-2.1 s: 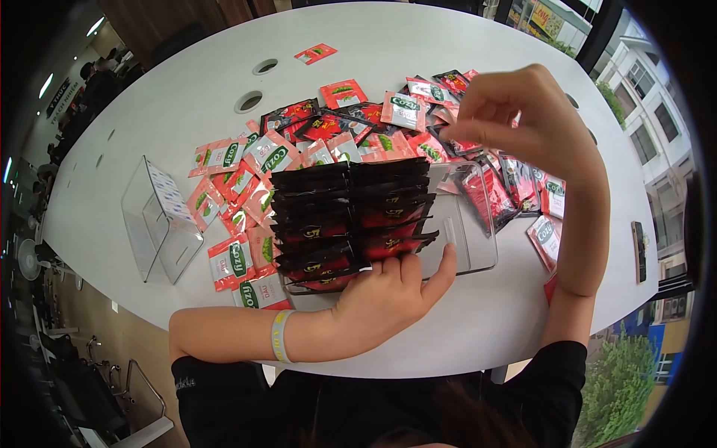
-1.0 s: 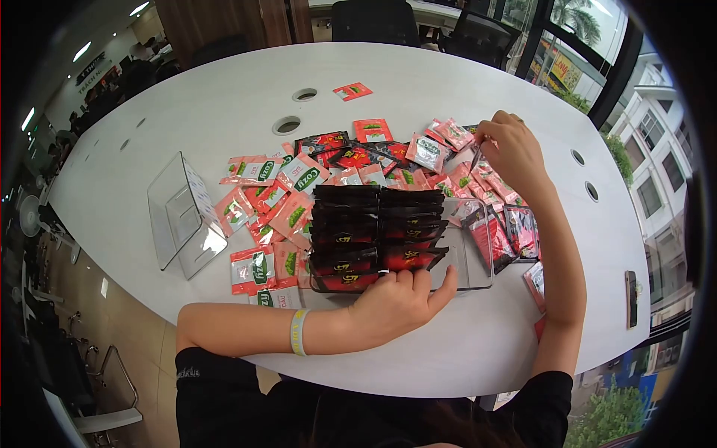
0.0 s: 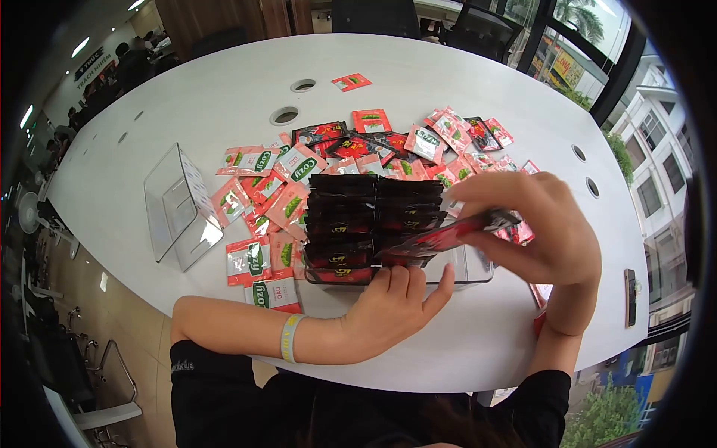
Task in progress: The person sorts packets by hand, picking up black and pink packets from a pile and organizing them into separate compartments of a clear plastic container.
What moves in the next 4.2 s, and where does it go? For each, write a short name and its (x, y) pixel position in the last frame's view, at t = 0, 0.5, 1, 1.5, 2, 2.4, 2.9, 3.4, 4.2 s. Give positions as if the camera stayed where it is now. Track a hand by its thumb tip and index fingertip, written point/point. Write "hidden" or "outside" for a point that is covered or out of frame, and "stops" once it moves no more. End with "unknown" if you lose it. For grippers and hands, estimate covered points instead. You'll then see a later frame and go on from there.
black and red coffee packet: (446, 236) (389, 254) (395, 248) (394, 248) (393, 250) (394, 250) (402, 250) stops
left hand: (410, 293)/(443, 267) (414, 289)/(419, 275) (411, 281)/(415, 271) (410, 282)/(420, 263) (407, 288)/(421, 267) (409, 288)/(434, 262) (406, 283)/(437, 254) (404, 283)/(441, 255) (409, 285)/(433, 257)
right hand: (472, 234)/(460, 187) (414, 248)/(391, 226) (406, 257)/(370, 203) (405, 258)/(369, 204) (404, 259)/(370, 209) (404, 262)/(372, 218) (415, 241)/(393, 175) (476, 146)/(484, 137) (483, 149)/(492, 135)

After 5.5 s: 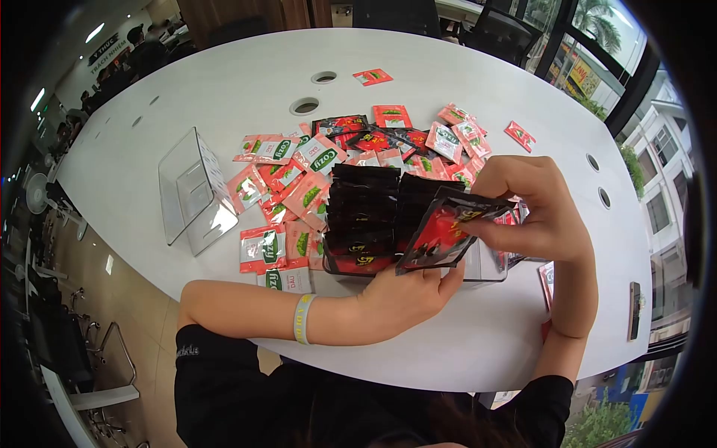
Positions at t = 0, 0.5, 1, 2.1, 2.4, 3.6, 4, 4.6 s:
black and red coffee packet: (446, 230) (434, 246) (419, 249) (424, 254) (424, 254) hidden hidden hidden
black and red coffee packet: (504, 235) (504, 235) (504, 235) (504, 235) (506, 222) (485, 161) (486, 160) (488, 135)
left hand: (423, 284)/(454, 258) (425, 297)/(452, 271) (434, 288)/(441, 274) (432, 288)/(447, 265) (426, 281)/(445, 267) (451, 259)/(456, 177) stops
right hand: (476, 225)/(492, 207) (456, 253)/(473, 237) (450, 256)/(465, 246) (506, 226)/(504, 199) (509, 190)/(510, 184) (496, 157)/(486, 148) (495, 158)/(481, 150) (500, 147)/(483, 124)

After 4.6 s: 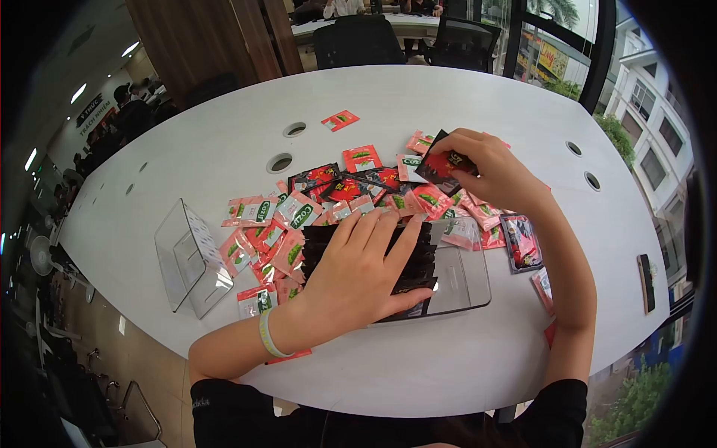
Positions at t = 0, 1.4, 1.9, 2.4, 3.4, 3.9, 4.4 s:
black and red coffee packet: (445, 165) (419, 210) (416, 214) (404, 223) (413, 217) stops
left hand: (424, 291)/(414, 220) (424, 294)/(411, 232) (424, 295)/(415, 234) (426, 303)/(416, 245) (423, 298)/(413, 235) (425, 300)/(407, 232) (420, 298)/(415, 230)
right hand: (460, 172)/(438, 153) (433, 223)/(396, 185) (431, 226)/(404, 197) (418, 235)/(397, 212) (427, 238)/(399, 218) (432, 236)/(428, 225) (435, 245)/(420, 225)

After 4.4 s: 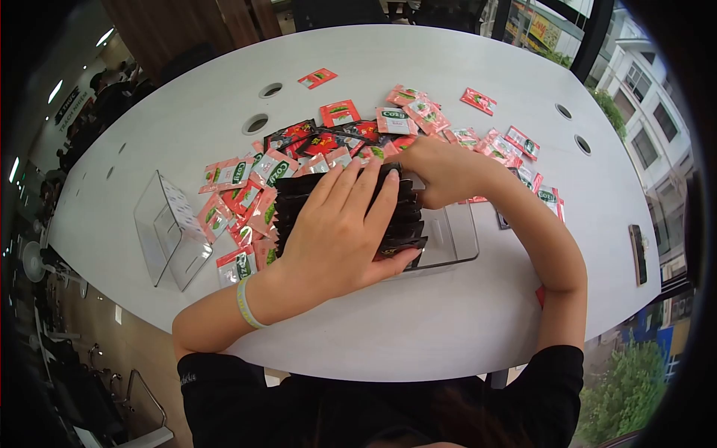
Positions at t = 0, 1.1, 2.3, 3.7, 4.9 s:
black and red coffee packet: (392, 170) (374, 172) (374, 172) hidden hidden
black and red coffee packet: hidden (382, 128) (421, 100) (450, 113) (437, 172)
left hand: (402, 251)/(393, 177) (333, 162)/(330, 141) (331, 142)/(341, 138) (401, 270)/(389, 168) (401, 257)/(391, 164)
right hand: (416, 196)/(400, 176) (403, 149)/(396, 129) (444, 82)/(436, 77) (468, 115)/(463, 106) (456, 175)/(448, 169)

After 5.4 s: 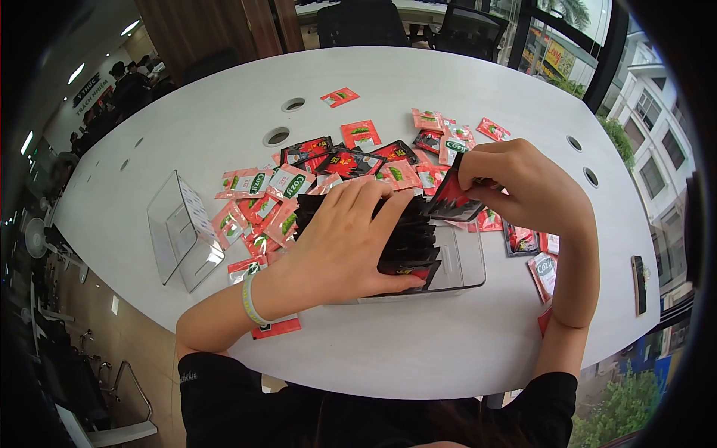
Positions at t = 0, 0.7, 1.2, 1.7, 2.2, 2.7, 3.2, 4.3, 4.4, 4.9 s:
black and red coffee packet: (457, 190) (459, 190) (438, 202) (439, 216) (440, 215) (448, 224) (448, 224) hidden hidden hidden
black and red coffee packet: (348, 164) (348, 164) (348, 164) (348, 164) (344, 162) (352, 153) (404, 210) (449, 222) (452, 235) (445, 227)
left hand: (413, 280)/(409, 191) (414, 280)/(417, 198) (413, 274)/(408, 196) (407, 300)/(418, 216) (331, 163)/(318, 154) (327, 156)/(316, 156) (366, 212)/(361, 199) (308, 132)/(305, 128) (311, 144)/(303, 133) (314, 166)/(301, 145)
right hand: (482, 191)/(480, 187) (472, 192)/(471, 186) (451, 196)/(431, 168) (450, 232)/(444, 212) (446, 234)/(442, 215) (440, 210)/(423, 161) (445, 212)/(420, 178) (448, 214)/(475, 198) (452, 227)/(465, 202) (453, 237)/(422, 168)

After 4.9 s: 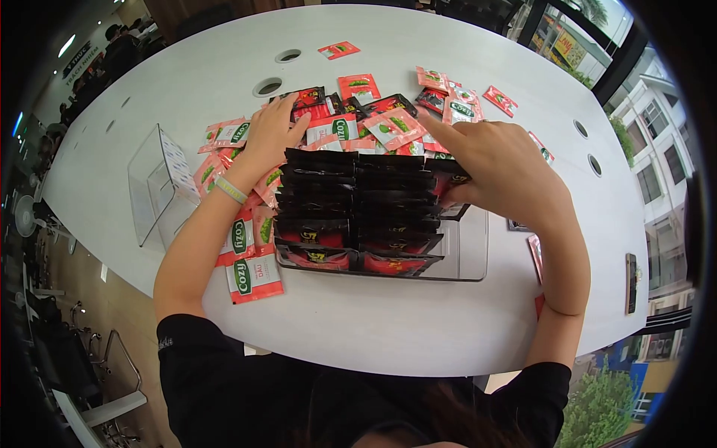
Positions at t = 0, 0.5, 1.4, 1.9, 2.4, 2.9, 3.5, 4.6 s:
black and red coffee packet: (399, 264) (399, 264) (399, 264) (399, 264) (399, 264) (399, 264) (399, 264) (391, 393)
black and red coffee packet: (303, 100) (314, 105) (437, 53) hidden hidden (638, 267) (563, 280) (469, 361)
clear plastic container of black packets: (381, 224) (381, 224) (381, 224) (381, 224) (381, 224) (381, 224) (388, 225) (388, 330)
left hand: (306, 116)/(293, 94) (296, 111)/(304, 101) (406, 359)/(479, 314) unknown
right hand: (457, 201)/(429, 121) (461, 161)/(447, 98) (488, 97)/(462, 18) unknown

